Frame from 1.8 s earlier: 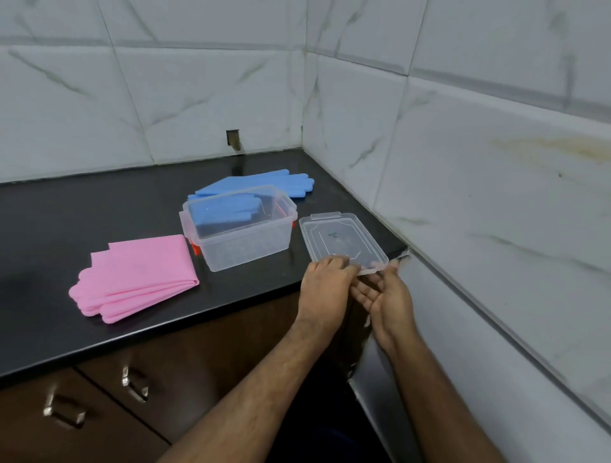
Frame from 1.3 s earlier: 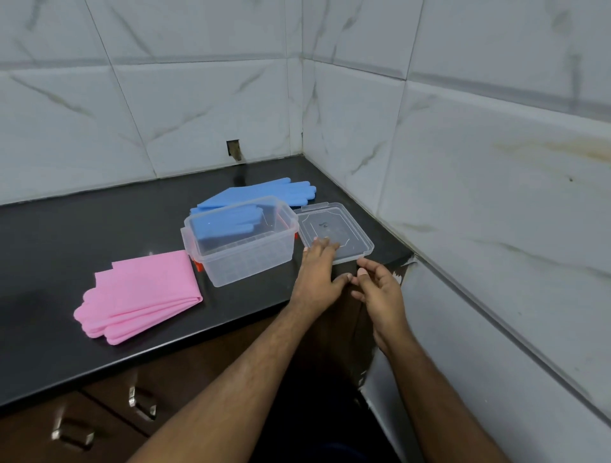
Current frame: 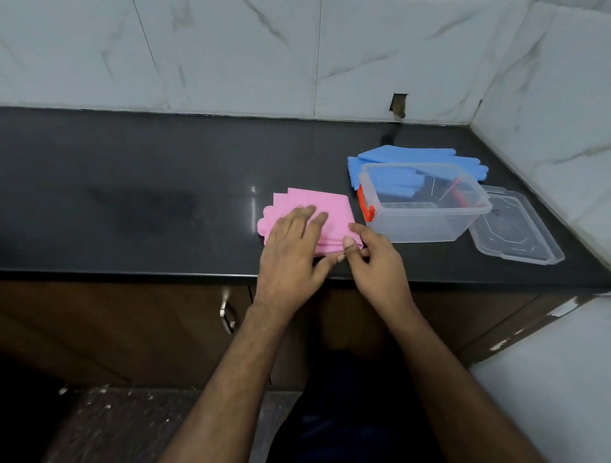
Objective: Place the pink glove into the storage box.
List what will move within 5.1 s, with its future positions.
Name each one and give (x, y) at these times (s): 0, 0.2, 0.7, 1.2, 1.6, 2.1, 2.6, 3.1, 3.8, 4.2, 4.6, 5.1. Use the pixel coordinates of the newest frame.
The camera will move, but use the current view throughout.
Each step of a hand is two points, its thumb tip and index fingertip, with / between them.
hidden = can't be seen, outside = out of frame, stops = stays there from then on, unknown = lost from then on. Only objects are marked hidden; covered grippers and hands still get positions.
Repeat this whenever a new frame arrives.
folded pink rubber gloves: (313, 220) (310, 220) (305, 229) (308, 215) (341, 184) (374, 222) (427, 146) (428, 188) (418, 194) (412, 195) (414, 195) (443, 150)
left hand: (339, 251)/(321, 218) (329, 254)/(309, 230) (286, 237)/(293, 241) (252, 207)/(271, 216) (282, 189)/(308, 191) (342, 189)/(354, 200) (392, 135)/(394, 133) (399, 167)/(391, 166) (397, 163)/(391, 175) (393, 169)/(385, 177) (395, 168)/(385, 181) (405, 143)/(400, 149)
right hand: (348, 239)/(349, 224) (344, 226)/(344, 217) (347, 206)/(332, 216) (329, 198)/(320, 191) (367, 149)/(348, 148) (403, 199)/(392, 192) (465, 128)/(471, 111) (462, 152)/(461, 141) (447, 154)/(448, 165) (440, 166)/(441, 181) (434, 169)/(438, 170) (462, 102)/(494, 54)

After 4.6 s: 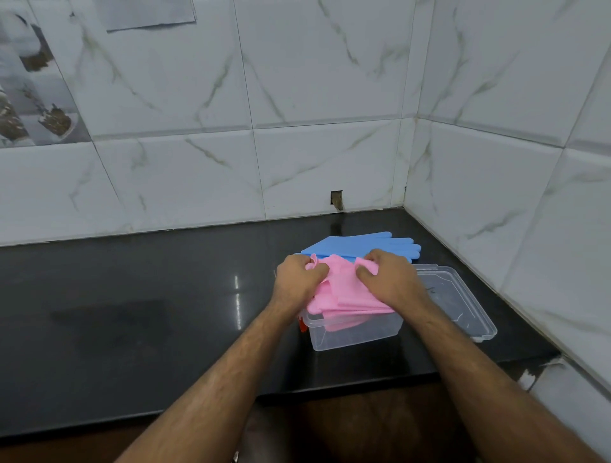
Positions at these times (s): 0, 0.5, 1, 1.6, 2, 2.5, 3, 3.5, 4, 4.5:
folded pink rubber gloves: (345, 289) (350, 254) (349, 260) (355, 265) (329, 234) (359, 252) (360, 279) (357, 271) (362, 291) (361, 297)
left hand: (321, 268)/(313, 281) (318, 250)/(316, 255) (353, 249)/(344, 224) (336, 235)/(347, 241) (279, 248)/(307, 247) (339, 240)/(341, 245) (335, 275)/(332, 271) (330, 265)/(332, 259) (334, 275)/(333, 276) (338, 286)/(340, 278)
right hand: (357, 263)/(364, 261) (349, 217)/(365, 180) (314, 231)/(304, 176) (338, 222)/(373, 222) (334, 186)/(339, 197) (370, 214)/(383, 227) (377, 250)/(384, 250) (380, 242)/(389, 244) (384, 254)/(382, 262) (383, 262)/(392, 275)

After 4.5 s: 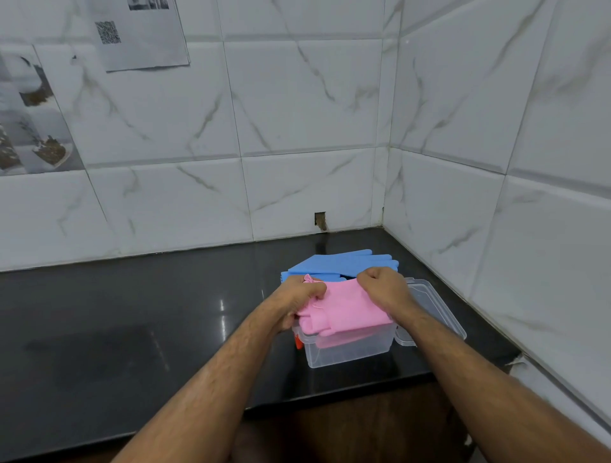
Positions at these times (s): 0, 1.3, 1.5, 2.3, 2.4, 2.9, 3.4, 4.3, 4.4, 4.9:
transparent storage box with red handles: (347, 336) (347, 336) (347, 336) (347, 336) (347, 336) (347, 336) (347, 336) (337, 322) stops
folded pink rubber gloves: (345, 309) (339, 324) (338, 323) (340, 326) (340, 328) (342, 330) (339, 330) (338, 329) (237, 300) (237, 300)
left hand: (323, 299)/(325, 293) (314, 286)/(290, 268) (311, 276)/(309, 267) (314, 322)/(316, 311) (311, 317)/(314, 312) (313, 310)/(316, 310) (320, 315)/(308, 319) (317, 320)/(309, 318) (323, 322)/(315, 312) (339, 316)/(301, 328)
right hand: (363, 276)/(371, 287) (351, 324)/(323, 301) (352, 326)/(324, 302) (357, 327)/(344, 292) (357, 326)/(344, 294) (363, 321)/(345, 299) (343, 325)/(345, 296) (338, 311)/(342, 287) (348, 297)/(347, 284) (353, 299)/(349, 286)

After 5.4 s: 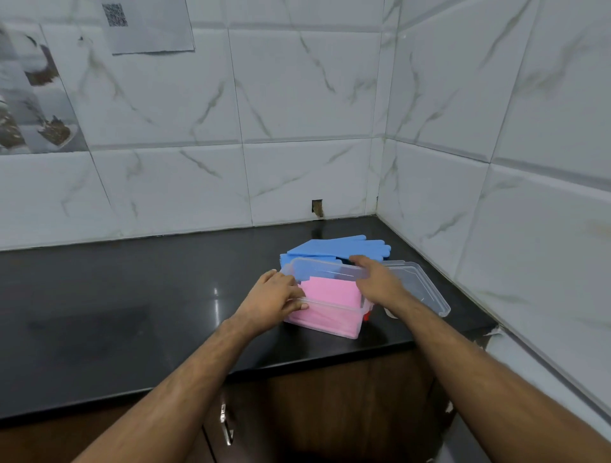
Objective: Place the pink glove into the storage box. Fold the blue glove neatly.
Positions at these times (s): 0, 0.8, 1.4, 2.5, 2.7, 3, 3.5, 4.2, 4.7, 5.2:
transparent storage box with red handles: (327, 299) (252, 290) (244, 267) stops
blue rubber glove: (310, 264) (310, 264) (307, 267) (303, 290) (300, 290) (310, 302) (313, 305) (329, 312) (326, 373) (321, 339)
left hand: (306, 299)/(302, 300) (236, 295)/(220, 288) (255, 307)/(239, 330) (300, 315)/(282, 294) (301, 300)/(279, 283) (299, 302)/(296, 310) (308, 314)/(301, 310) (312, 323)/(300, 312) (317, 349)/(300, 310) (314, 319)/(298, 293)
right hand: (361, 282)/(351, 259) (278, 272)/(278, 287) (292, 286)/(296, 276) (329, 286)/(321, 284) (327, 283)/(321, 280) (341, 277)/(325, 282) (325, 300)/(336, 272) (335, 304)/(351, 274) (338, 332)/(348, 289) (331, 293)/(341, 280)

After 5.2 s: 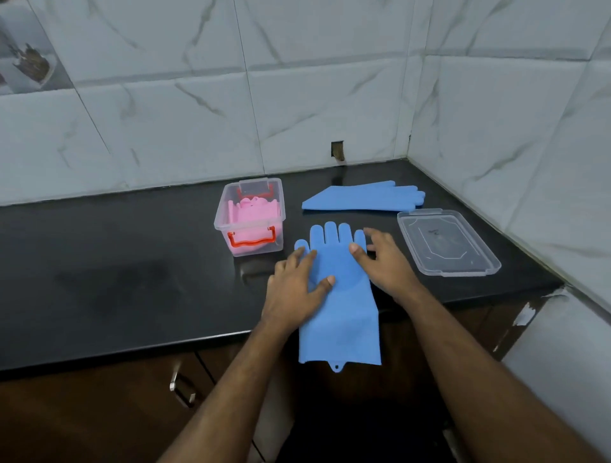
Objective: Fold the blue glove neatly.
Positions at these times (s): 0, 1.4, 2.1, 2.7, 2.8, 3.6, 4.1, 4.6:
blue rubber glove: (339, 298) (344, 286) (347, 290) stops
blue rubber glove: (365, 198) (365, 198) (344, 202) (356, 226) (358, 230) (345, 268) (344, 278) (338, 276)
left hand: (331, 275)/(313, 246) (329, 232)/(320, 219) (338, 224)/(308, 190) (330, 241)/(342, 226) (327, 246)/(341, 231) (343, 244)/(323, 227) (326, 241)/(320, 232) (327, 246)/(306, 220)
right hand: (352, 246)/(363, 232) (343, 206)/(348, 219) (360, 198)/(357, 179) (373, 210)/(366, 210) (381, 212)/(373, 205) (361, 246)/(353, 218) (358, 235)/(360, 217) (350, 237)/(349, 217)

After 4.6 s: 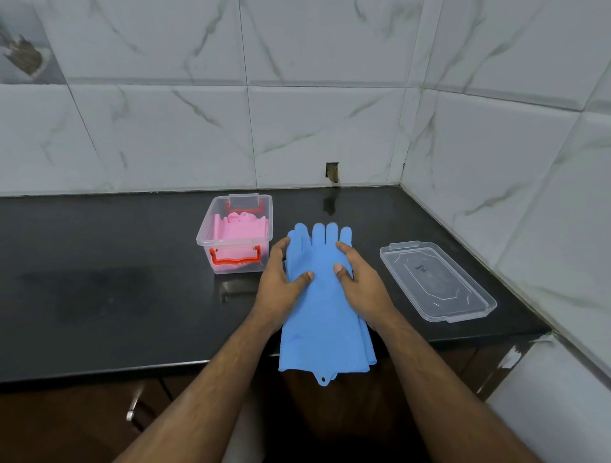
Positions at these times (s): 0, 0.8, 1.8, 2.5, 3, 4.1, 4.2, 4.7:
left hand: (313, 270)/(294, 241) (296, 264)/(291, 253) (296, 273)/(297, 264) (296, 299)/(299, 290) stops
right hand: (338, 263)/(339, 241) (343, 261)/(349, 246) (348, 268)/(353, 255) (349, 288)/(355, 279) (351, 294)/(348, 291) stops

